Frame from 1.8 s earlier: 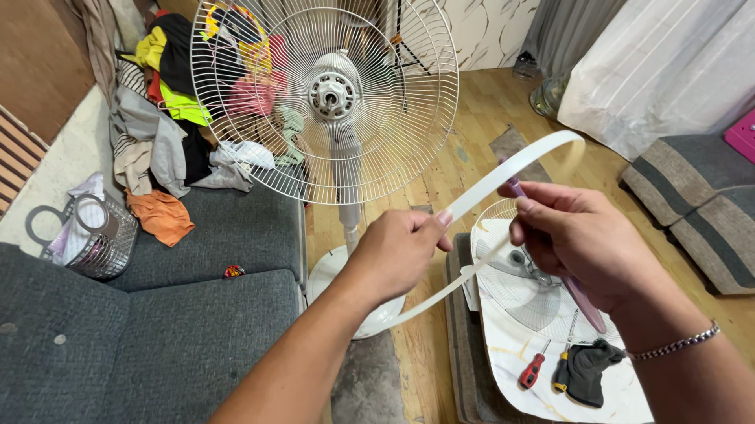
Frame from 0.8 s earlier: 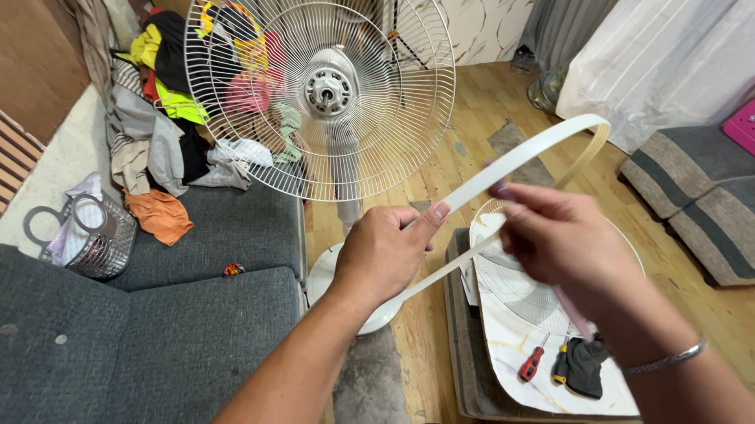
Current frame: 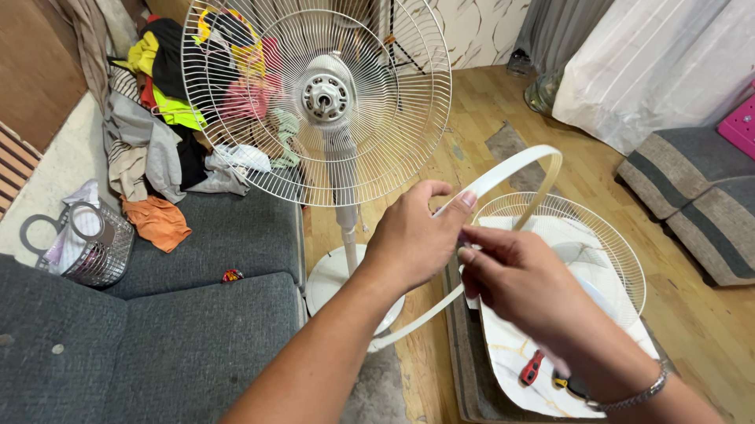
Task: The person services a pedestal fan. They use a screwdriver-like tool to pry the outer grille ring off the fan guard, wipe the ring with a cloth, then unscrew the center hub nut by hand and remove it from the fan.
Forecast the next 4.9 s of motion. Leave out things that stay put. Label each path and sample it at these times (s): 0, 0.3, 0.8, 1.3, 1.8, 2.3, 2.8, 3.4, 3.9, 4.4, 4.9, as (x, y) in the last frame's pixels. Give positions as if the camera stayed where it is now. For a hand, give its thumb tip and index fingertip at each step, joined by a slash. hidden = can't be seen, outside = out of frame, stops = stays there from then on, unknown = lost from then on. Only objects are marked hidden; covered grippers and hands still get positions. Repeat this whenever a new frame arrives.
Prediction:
white plastic grille ring: (484, 185) (482, 196) (472, 197) (479, 186) (476, 195) (482, 191) (477, 196) (479, 196) (482, 193) (489, 176) (479, 188)
purple toothbrush: (514, 306) (524, 300) (558, 255) (518, 286) (553, 265) (541, 278) (549, 268) (542, 282) (560, 265) (535, 280) (551, 270)
left hand: (470, 194)/(441, 191) (462, 212)/(449, 239) (454, 214)/(445, 245) (461, 199)/(455, 233) (461, 212)/(454, 237) (473, 198)/(465, 221) (465, 205)/(459, 223) (466, 206)/(471, 194) (468, 207)/(458, 202) (467, 197)/(460, 195) (466, 197)/(455, 194)
right hand: (469, 247)/(451, 238) (482, 244)/(462, 236) (515, 209)/(490, 200) (486, 239)/(472, 218) (515, 210)/(494, 202) (504, 229)/(485, 213) (516, 211)/(493, 201) (500, 232)/(481, 219) (511, 207)/(490, 199) (499, 230)/(482, 217) (513, 212)/(493, 209)

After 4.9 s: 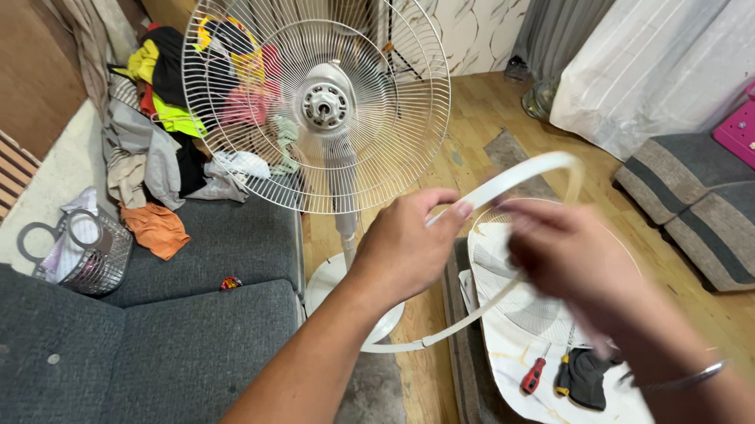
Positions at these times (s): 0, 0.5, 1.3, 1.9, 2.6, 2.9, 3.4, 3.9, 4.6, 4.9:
white plastic grille ring: (479, 197) (480, 204) (474, 209) (486, 218) (472, 238) (474, 232) (475, 228) (475, 235) (487, 224) (477, 234)
purple toothbrush: (552, 278) (565, 265) (560, 272) (546, 273) (519, 289) (566, 265) (555, 279) (531, 292) (552, 282) (535, 294)
left hand: (466, 206)/(456, 202) (453, 222)/(461, 243) (458, 223)/(457, 236) (470, 232)/(466, 243) (457, 250)/(453, 265) (445, 250)/(443, 266) (458, 242)/(452, 265) (453, 249)/(446, 278) (472, 238)/(462, 263) (465, 243)/(458, 269)
right hand: (513, 220)/(493, 217) (528, 212)/(503, 206) (512, 227)/(493, 210) (514, 200)/(503, 232) (498, 219)/(496, 256) (530, 191)/(521, 227) (538, 191)/(520, 231) (512, 211)/(503, 249) (516, 208)/(504, 238) (503, 219)/(498, 249)

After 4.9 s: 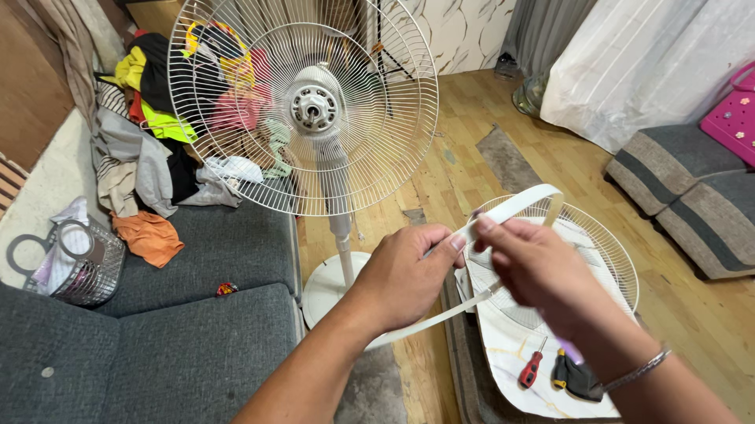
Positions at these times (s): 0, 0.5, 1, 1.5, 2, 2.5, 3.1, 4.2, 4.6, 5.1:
white plastic grille ring: (470, 232) (460, 236) (468, 219) (457, 219) (466, 210) (467, 212) (468, 219) (467, 222) stops
purple toothbrush: (528, 290) (550, 265) (544, 259) (533, 262) (523, 266) (515, 278) (531, 289) (548, 290) (560, 276) (575, 257)
left hand: (458, 241)/(451, 268) (428, 258)/(421, 281) (444, 234)/(445, 263) (456, 252)/(441, 249) (469, 229)/(465, 234) (463, 216)/(457, 234) (461, 222)/(453, 237) (453, 236)/(446, 246) (450, 238)/(444, 247) (439, 246)/(436, 256)
right hand: (495, 216)/(491, 246) (514, 194)/(508, 220) (496, 192)/(490, 218) (497, 189)/(482, 222) (493, 187)/(475, 223) (486, 195)/(474, 229) (492, 230)/(474, 233) (510, 232)/(502, 228) (530, 199)/(515, 224) (551, 167)/(555, 206)

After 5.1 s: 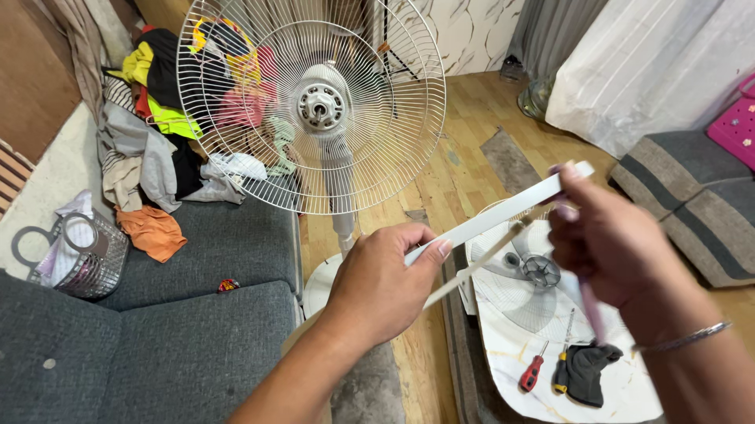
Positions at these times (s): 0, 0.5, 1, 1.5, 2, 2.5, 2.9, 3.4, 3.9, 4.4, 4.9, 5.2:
white plastic grille ring: (474, 227) (471, 225) (477, 225) (474, 221) (469, 226) (473, 227) (470, 225) (460, 229) (488, 207) (483, 218) stops
purple toothbrush: (579, 261) (565, 255) (571, 262) (546, 267) (542, 274) (523, 293) (524, 285) (549, 272) (541, 265) (573, 251) (570, 249) (577, 254)
left hand: (443, 246)/(440, 257) (441, 246)/(434, 260) (454, 236)/(445, 267) (440, 239)/(432, 269) (444, 239)/(438, 249) (461, 236)/(454, 259) (450, 238)/(441, 266) (427, 251)/(422, 277) (480, 214)/(476, 244) (453, 237)/(442, 271) (441, 243)/(433, 273) (433, 250)/(425, 278)
right hand: (557, 170)/(561, 209) (543, 174)/(553, 211) (543, 180)/(547, 218) (531, 177)/(539, 225) (517, 191)/(516, 219) (500, 209)/(504, 243) (507, 203)/(504, 240) (532, 188)/(529, 216) (522, 188)/(527, 220) (541, 172)/(552, 212) (543, 165)/(554, 211) (546, 174)/(559, 210)

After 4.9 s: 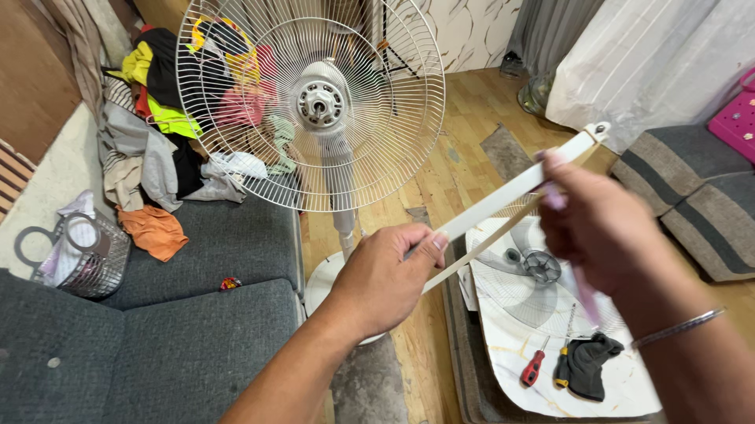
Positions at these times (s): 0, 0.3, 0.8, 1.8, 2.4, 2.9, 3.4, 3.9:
white plastic grille ring: (481, 212) (480, 216) (475, 219) (473, 207) (436, 201) (462, 185) (459, 206) (441, 200)
purple toothbrush: (570, 243) (577, 248) (569, 240) (545, 266) (537, 268) (480, 235) (521, 273) (495, 294)
left hand: (441, 238)/(434, 269) (432, 245)/(425, 274) (415, 257)/(402, 284) (462, 216)/(455, 238) (425, 213)/(424, 229) (444, 201)/(441, 213) (446, 213)/(444, 233) (431, 213)/(429, 238)
right hand: (542, 159)/(553, 205) (545, 169)/(558, 204) (546, 161)/(551, 192) (515, 187)/(502, 208) (495, 199)/(500, 232) (476, 209)/(467, 211) (499, 212)/(477, 221) (475, 227)/(453, 241)

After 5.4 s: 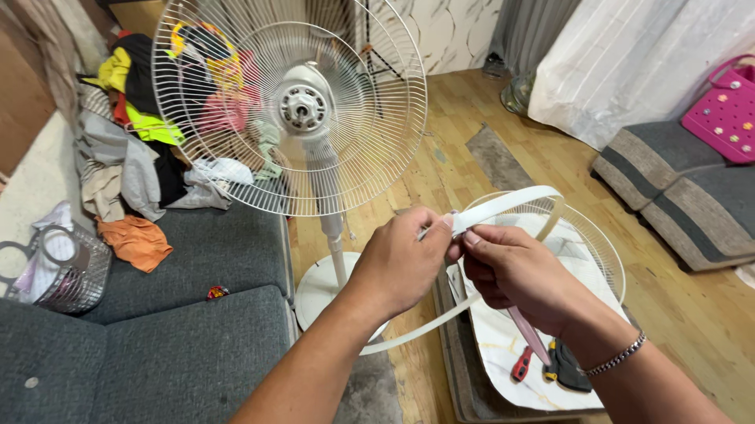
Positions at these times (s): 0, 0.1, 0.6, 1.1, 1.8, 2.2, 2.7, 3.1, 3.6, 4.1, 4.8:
white plastic grille ring: (465, 220) (466, 223) (502, 227) (499, 218) (487, 204) (474, 220) (463, 227) (467, 226) (435, 227) (395, 228) (360, 263)
purple toothbrush: (505, 297) (504, 304) (520, 309) (555, 281) (518, 279) (529, 273) (524, 270) (523, 275) (493, 270) (458, 266) (428, 290)
left hand: (448, 218)/(445, 245) (448, 221)/(448, 242) (469, 239)/(462, 262) (470, 232)/(464, 254) (458, 218)/(453, 242) (454, 231)/(450, 252) (432, 233)/(430, 257) (447, 245)/(438, 266) (414, 251)/(403, 278) (380, 253)/(375, 275) (363, 279)/(351, 299)
right hand: (464, 237)/(451, 261) (465, 240)/(455, 264) (490, 227)/(493, 275) (529, 202)/(520, 249) (487, 212)/(471, 244) (495, 200)/(497, 243) (497, 190)/(505, 237) (492, 194)/(496, 238) (456, 198)/(464, 242) (418, 197)/(424, 234) (367, 233)/(392, 265)

